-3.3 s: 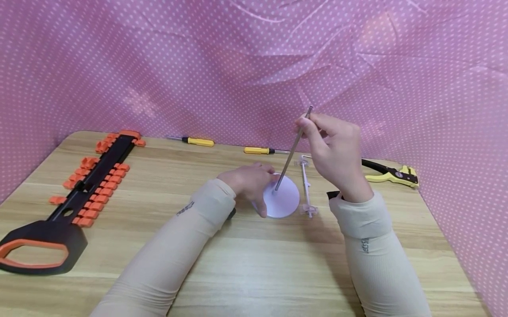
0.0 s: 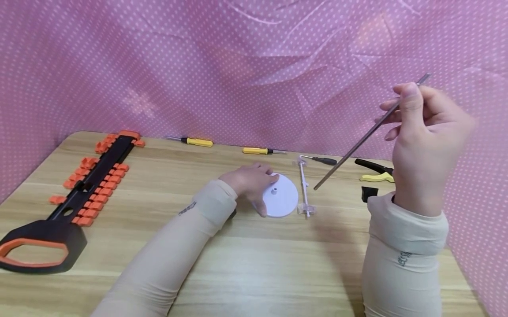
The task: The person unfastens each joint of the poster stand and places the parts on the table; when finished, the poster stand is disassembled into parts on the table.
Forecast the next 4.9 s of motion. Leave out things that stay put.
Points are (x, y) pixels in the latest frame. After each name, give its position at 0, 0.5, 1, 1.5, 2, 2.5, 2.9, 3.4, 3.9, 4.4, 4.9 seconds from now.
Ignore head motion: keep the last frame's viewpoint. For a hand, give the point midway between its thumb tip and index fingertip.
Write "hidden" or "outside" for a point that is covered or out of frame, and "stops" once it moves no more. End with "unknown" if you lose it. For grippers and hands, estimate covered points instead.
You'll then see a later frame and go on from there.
thin silver metal rod: (370, 133) (353, 143) (346, 147) (342, 154) (339, 159) (338, 168) (336, 175) (335, 179) (334, 187) (329, 195) (328, 200)
right hand: (392, 88) (368, 96) (357, 100) (350, 107) (345, 113) (340, 121) (336, 129) (333, 134) (329, 145) (323, 154) (320, 161)

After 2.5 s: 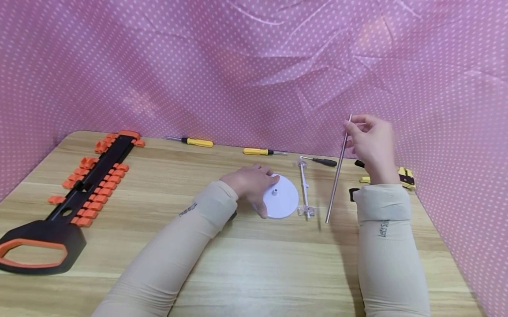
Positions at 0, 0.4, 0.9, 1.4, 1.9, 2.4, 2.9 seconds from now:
thin silver metal rod: (339, 169) (337, 176) (335, 180) (335, 188) (329, 196) (328, 201) hidden
right hand: (341, 122) (336, 130) (333, 135) (329, 146) (323, 155) (320, 162) unknown

